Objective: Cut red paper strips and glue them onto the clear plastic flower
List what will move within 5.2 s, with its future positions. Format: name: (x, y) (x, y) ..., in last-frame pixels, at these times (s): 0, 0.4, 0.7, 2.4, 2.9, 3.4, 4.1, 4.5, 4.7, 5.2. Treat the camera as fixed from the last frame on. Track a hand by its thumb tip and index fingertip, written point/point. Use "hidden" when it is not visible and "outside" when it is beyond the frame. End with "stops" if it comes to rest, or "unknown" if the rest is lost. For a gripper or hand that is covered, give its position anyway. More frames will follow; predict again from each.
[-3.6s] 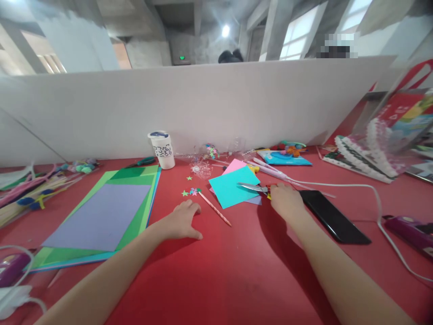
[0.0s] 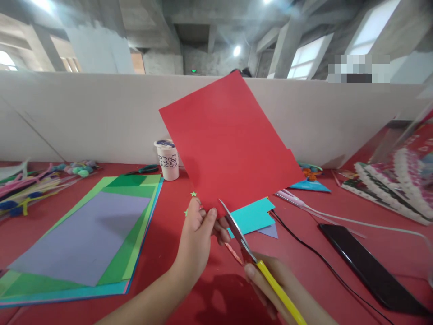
scissors with yellow and red handles: (256, 260) (256, 261) (257, 260) (257, 282) (260, 290) (259, 293) (258, 290) (299, 232) (309, 225) (263, 235)
large red paper sheet: (229, 144) (219, 157) (230, 189) (242, 171) (245, 180) (256, 194) (264, 198) (244, 196) (253, 205) (258, 226)
small red paper piece: hidden hidden hidden hidden hidden hidden hidden (205, 248) (230, 245) (237, 261)
left hand: (219, 208)/(208, 215) (219, 209)/(209, 217) (224, 210)/(217, 200) (198, 239)/(221, 199) (191, 253)/(224, 212) (189, 265)/(226, 224) (190, 274)/(226, 226) (202, 248)/(224, 202) (226, 248)/(233, 208) (236, 262)/(235, 237)
right hand: (241, 258)/(251, 280) (240, 259)/(257, 278) (238, 259)/(255, 280) (249, 293)/(252, 302) (254, 299)/(255, 322) (254, 312)/(259, 316) (251, 310)/(272, 313) (278, 238)/(287, 263) (285, 224)/(294, 254) (244, 260)/(254, 254)

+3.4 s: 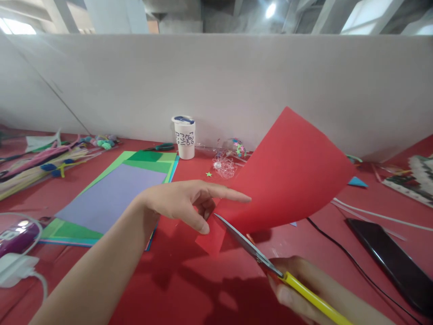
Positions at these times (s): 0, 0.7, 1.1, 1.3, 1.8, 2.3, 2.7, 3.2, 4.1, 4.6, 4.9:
scissors with yellow and red handles: (276, 271) (276, 268) (336, 219) (350, 213) (285, 219) (276, 223) (288, 221) (288, 222) (292, 221) (278, 225) (271, 246)
large red paper sheet: (283, 176) (291, 181) (266, 178) (273, 189) (274, 212) stops
small red paper piece: hidden hidden (224, 222) (247, 224) (254, 239) (249, 239) (250, 240) (249, 235) (249, 235) (240, 219) (220, 196)
left hand: (209, 235)/(249, 202) (209, 243)/(247, 205) (222, 221)/(247, 180) (243, 226)/(252, 190) (252, 240)/(253, 217) (254, 243)/(250, 244) (255, 243)/(252, 248) (252, 242)/(256, 243) (254, 241)/(256, 242) (244, 226)/(236, 229) (227, 204)/(217, 209)
right hand: (272, 286)/(273, 290) (269, 284)/(287, 290) (308, 222)/(313, 248) (318, 209)/(322, 241) (263, 239)/(272, 235) (253, 244)/(264, 237) (257, 238)/(267, 236) (258, 239)/(269, 236) (259, 239)/(272, 236) (261, 238)/(271, 249) (260, 260)/(273, 270)

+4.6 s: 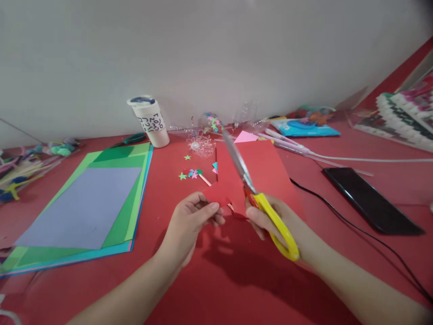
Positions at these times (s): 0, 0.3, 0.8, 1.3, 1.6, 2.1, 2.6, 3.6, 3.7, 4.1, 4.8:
scissors with yellow and red handles: (254, 193) (250, 216) (248, 223) (243, 229) (244, 228) (244, 230) (242, 230) (244, 229) (243, 229) (239, 230) (244, 229)
small red paper piece: (216, 198) (189, 179) (180, 175) (188, 178) stops
left hand: (221, 204)/(214, 208) (197, 186)/(188, 194) (188, 183)/(179, 193) (196, 187)/(191, 198) (196, 187)/(191, 197) (197, 189)/(195, 194) (198, 190)/(195, 195) (199, 190)/(197, 196) (199, 190)/(197, 196) (199, 190)/(195, 197) (194, 187)/(190, 198)
right hand: (238, 212)/(252, 218) (238, 233)/(256, 238) (236, 240)/(253, 246) (229, 243)/(238, 245) (231, 241)/(243, 246) (232, 241)/(240, 247) (227, 240)/(236, 252) (228, 239)/(238, 247) (227, 239)/(238, 249) (222, 239)/(233, 246) (228, 241)/(248, 261)

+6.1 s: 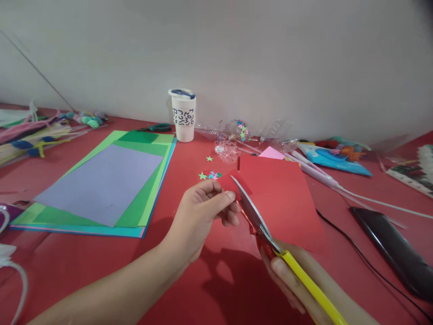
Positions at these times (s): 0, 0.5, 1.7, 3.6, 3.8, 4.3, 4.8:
small red paper piece: (229, 183) (229, 183) (236, 192) stops
left hand: (236, 193)/(227, 202) (236, 192)/(227, 202) (238, 197)/(233, 204) (239, 199)/(233, 210) stops
right hand: (263, 259)/(260, 272) (261, 257)/(251, 262) (277, 261)/(273, 274) (267, 253)/(261, 271) unknown

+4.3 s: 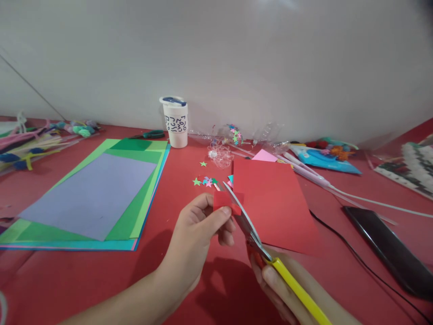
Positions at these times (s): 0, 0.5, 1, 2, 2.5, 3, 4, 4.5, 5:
small red paper piece: (226, 202) (224, 201) (217, 187) (224, 190) stops
left hand: (229, 207)/(223, 218) (226, 204)/(222, 215) (217, 191)/(213, 198) (221, 196)/(219, 207) (224, 198)/(221, 211) stops
right hand: (256, 265)/(260, 290) (254, 262)/(259, 281) (260, 262)/(251, 268) (259, 271)/(258, 275) (259, 267)/(260, 275) (257, 266)/(248, 254) (249, 261)/(243, 251) (250, 267)/(248, 260) (256, 265)/(249, 260)

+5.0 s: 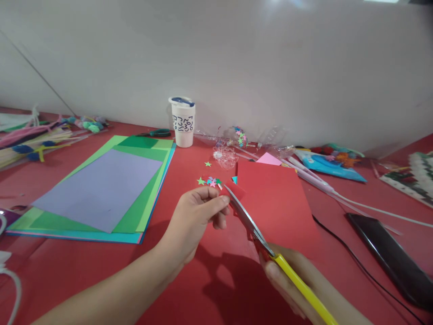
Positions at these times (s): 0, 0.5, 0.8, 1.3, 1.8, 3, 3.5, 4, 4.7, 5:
small red paper piece: (230, 192) (231, 190) (230, 196) (234, 202) (236, 205) (234, 204) (235, 204) (234, 205) (235, 201) (231, 201)
left hand: (230, 197)/(225, 210) (229, 194)/(226, 199) (229, 193)/(225, 203) (233, 200)/(231, 211) (239, 205)/(232, 214) (238, 203)/(230, 214) (239, 204)/(228, 214) (238, 202)/(230, 213) (237, 201)/(228, 207) (233, 201)/(228, 205)
right hand: (260, 263)/(252, 259) (269, 260)/(278, 278) (272, 263)/(278, 277) (276, 267)/(280, 281) (276, 273)/(263, 278) (269, 269)/(265, 286) (261, 271)/(255, 280) (262, 276)/(255, 284) (266, 271)/(241, 260) (262, 264)/(258, 277)

